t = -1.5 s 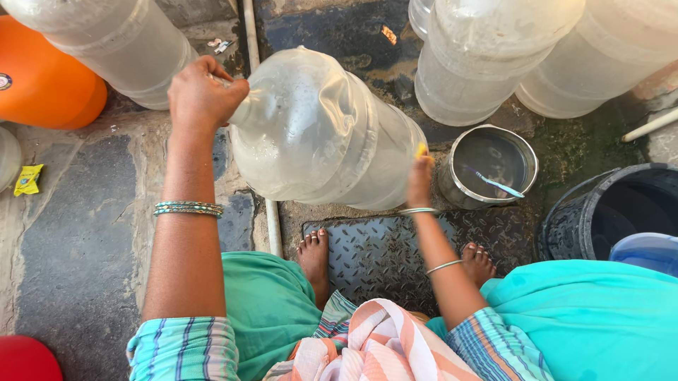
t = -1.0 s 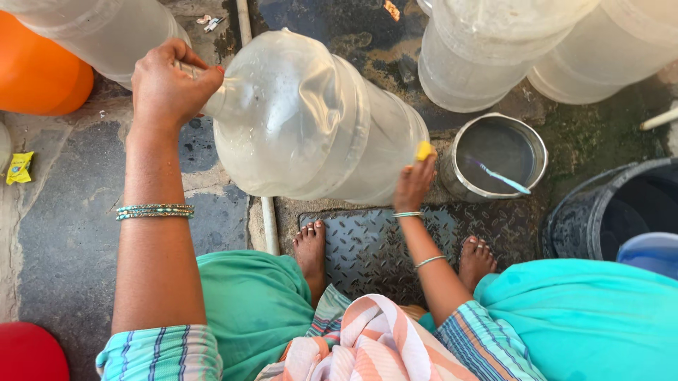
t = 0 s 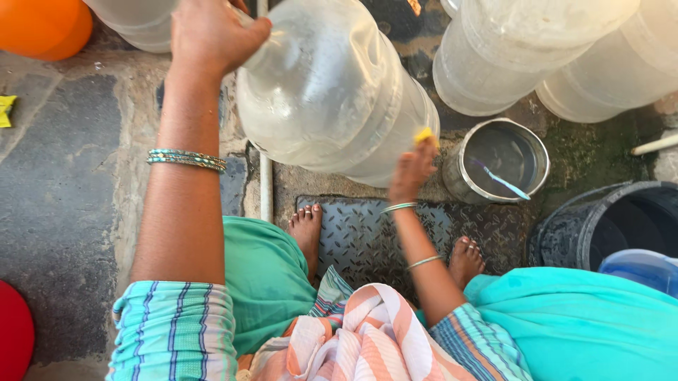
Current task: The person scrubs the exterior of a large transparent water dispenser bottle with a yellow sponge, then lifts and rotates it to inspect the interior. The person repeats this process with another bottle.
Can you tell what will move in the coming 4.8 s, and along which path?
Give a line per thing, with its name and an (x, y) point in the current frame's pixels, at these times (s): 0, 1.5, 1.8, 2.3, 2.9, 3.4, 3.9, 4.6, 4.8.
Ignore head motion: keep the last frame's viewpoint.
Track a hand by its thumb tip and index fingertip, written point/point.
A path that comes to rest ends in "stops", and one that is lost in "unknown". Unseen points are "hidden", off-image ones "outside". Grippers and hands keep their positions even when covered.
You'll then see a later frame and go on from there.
large transparent water bottle: (337, 93) (338, 106) (335, 86) (340, 80) (347, 75) (343, 86) (341, 72) (328, 65) (328, 71)
yellow sponge: (425, 137) (273, 144) (383, 116) (360, 139) (405, 109) (389, 106) (371, 102) (378, 122) (429, 119)
left hand: (266, 22)/(243, 7) (307, 32)/(291, 24) (296, 18)/(280, 10) (286, 11)/(268, 3) (262, 14)/(252, 9) (247, 34)/(231, 30) (243, 16)/(231, 10) (227, 18)/(217, 16) (222, 27)/(209, 23)
right hand: (405, 150)/(428, 129) (243, 210)/(257, 144) (326, 173)/(374, 120) (309, 192)/(359, 130) (382, 154)/(400, 116) (458, 132)/(424, 121) (352, 162)/(377, 111) (356, 158)/(378, 130) (423, 120)/(425, 112)

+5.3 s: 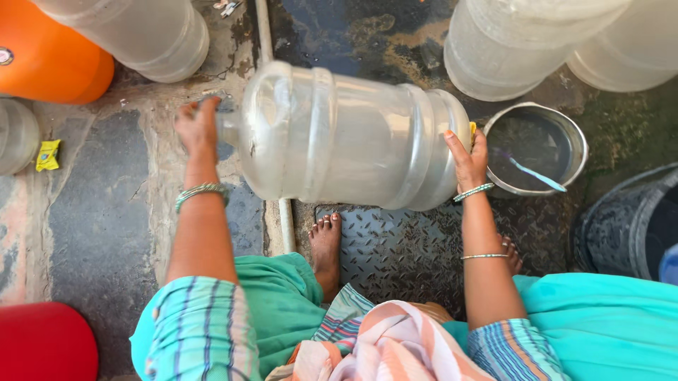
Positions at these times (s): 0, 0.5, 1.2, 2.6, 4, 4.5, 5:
large transparent water bottle: (352, 138) (346, 147) (342, 133) (332, 141) (375, 154) (376, 152) (373, 158)
yellow sponge: (472, 128) (448, 133) hidden (408, 87) (447, 138) (445, 152) (484, 112)
left hand: (214, 95)/(197, 102) (409, 115)/(400, 89) (400, 101)/(396, 74) (385, 101)/(387, 82) (312, 142)/(298, 129) (304, 140)/(285, 124) (305, 146)/(269, 132)
right hand: (452, 134)/(464, 127) (416, 164)/(456, 137) (452, 118)/(425, 121) (396, 106)/(404, 86) (417, 166)/(454, 134) (411, 177)/(445, 150) (447, 117)/(488, 119)

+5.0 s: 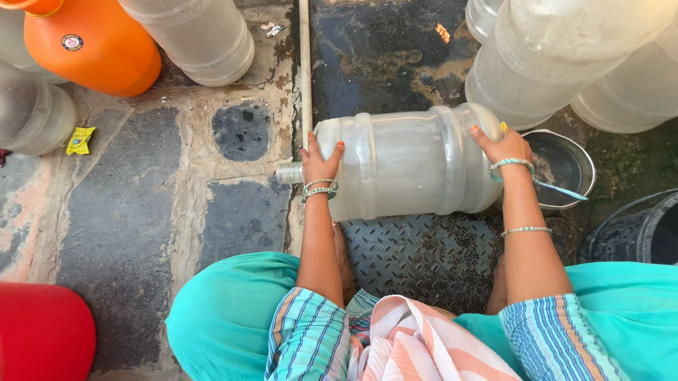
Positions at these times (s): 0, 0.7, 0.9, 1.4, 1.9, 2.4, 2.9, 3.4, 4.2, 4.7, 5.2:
large transparent water bottle: (403, 163) (389, 156) (395, 158) (400, 149) (396, 160) (393, 159) (399, 161) (397, 171) (396, 156) (393, 160) (402, 171)
yellow sponge: (503, 128) (469, 128) (375, 154) (501, 156) (444, 115) (464, 123) (452, 148) (492, 139) (458, 148) (488, 147) (501, 136)
left hand: (342, 148)/(306, 135) (331, 135)/(306, 128) (332, 135)/(307, 126) (314, 149)/(302, 143) (323, 141)/(297, 138) (325, 138)/(303, 136) (326, 135)/(306, 129) (331, 154)/(304, 138) (331, 134)/(308, 127) (306, 147)/(289, 143) (329, 151)/(302, 151)
right hand: (473, 130)/(505, 135) (429, 143)/(462, 121) (338, 196)/(356, 158) (477, 159)/(500, 156) (424, 130)/(441, 119) (440, 136)/(463, 113) (432, 171)/(461, 145) (470, 139)/(500, 146) (419, 168)/(458, 143) (462, 167)/(498, 148) (475, 140)/(509, 136)

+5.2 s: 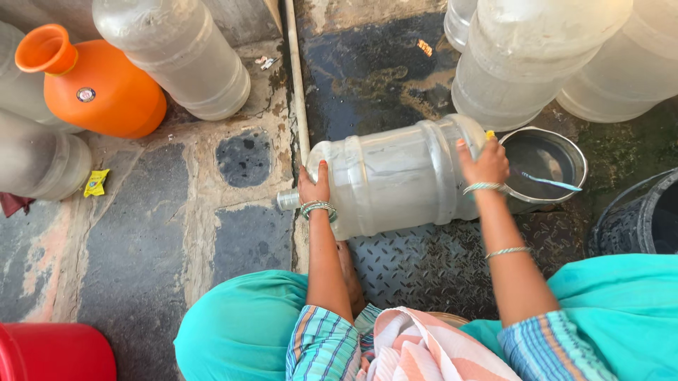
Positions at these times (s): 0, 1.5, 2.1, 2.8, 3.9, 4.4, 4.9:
large transparent water bottle: (394, 176) (393, 174) (390, 45) (439, 125) outside (476, 118) outside
yellow sponge: (489, 135) (480, 235) stops
left hand: (323, 162)/(298, 165) (280, 175)/(262, 205) (111, 93)/outside (182, 119)/(210, 123) (166, 68)/(160, 46) (263, 87)/(280, 127) (221, 71)/(225, 67)
right hand: (459, 140)/(491, 134) (518, 161)/(506, 176) (610, 89)/(519, 76) (628, 47)/(644, 58) outside (667, 58)/(630, 82) outside

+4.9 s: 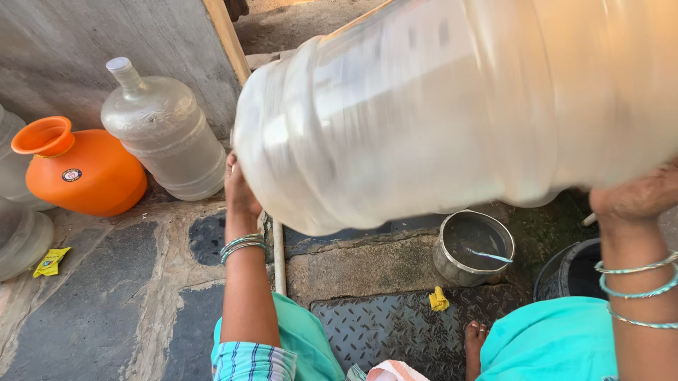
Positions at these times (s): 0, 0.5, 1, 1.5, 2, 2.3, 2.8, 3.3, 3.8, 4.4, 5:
large transparent water bottle: (456, 111) (428, 212) (454, 122) (416, 208) (451, 119) (449, 141) (453, 120) (435, 149) (457, 122) (419, 199) (440, 142)
left hand: (238, 154)/(241, 151) (293, 185)/(290, 210) (238, 150)/(238, 134) (253, 150)/(270, 170) (234, 157)/(243, 139) (259, 158)/(280, 167) (237, 166)/(234, 151) (238, 153)/(252, 167) (249, 162)/(245, 151) (264, 164)/(274, 196) (225, 146)/(229, 148)
right hand: (594, 150)/(596, 112) (530, 164)/(524, 176) (601, 143)/(597, 117) (523, 170)/(517, 170) (622, 146)/(603, 124) (625, 143)/(600, 122) (623, 186)/(610, 152) (605, 160)/(572, 140) (645, 166)/(627, 132) (543, 165)/(523, 175) (593, 156)/(575, 141)

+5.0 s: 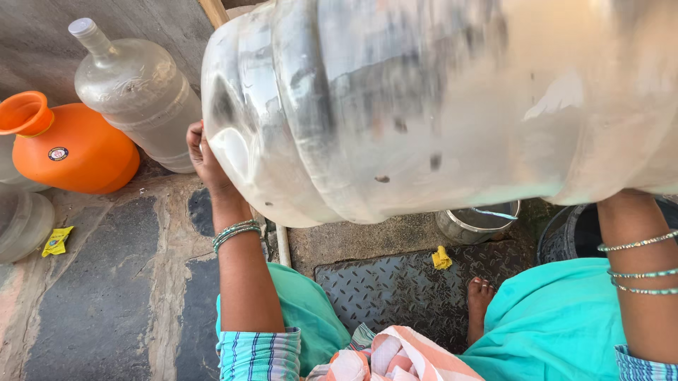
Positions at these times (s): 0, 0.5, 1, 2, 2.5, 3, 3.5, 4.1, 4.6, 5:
large transparent water bottle: (440, 106) (417, 203) (444, 101) (456, 102) (422, 193) (449, 107) (421, 181) (439, 109) (427, 132) (429, 124)
left hand: (206, 121)/(210, 123) (271, 158)/(270, 187) (195, 119)/(199, 124) (230, 121)/(235, 127) (277, 155)/(276, 177) (227, 115)/(228, 120) (270, 146)/(271, 169) (228, 112)/(240, 123) (245, 128)/(247, 133) (218, 114)/(221, 115)
right hand: (608, 113)/(587, 98) (518, 154)/(515, 160) (579, 154)/(557, 134) (566, 155)/(547, 145) (531, 149)/(526, 155) (599, 155)/(568, 140) (528, 141)/(524, 148) (570, 151)/(557, 136) (561, 127)/(553, 115) (577, 158)/(552, 139)

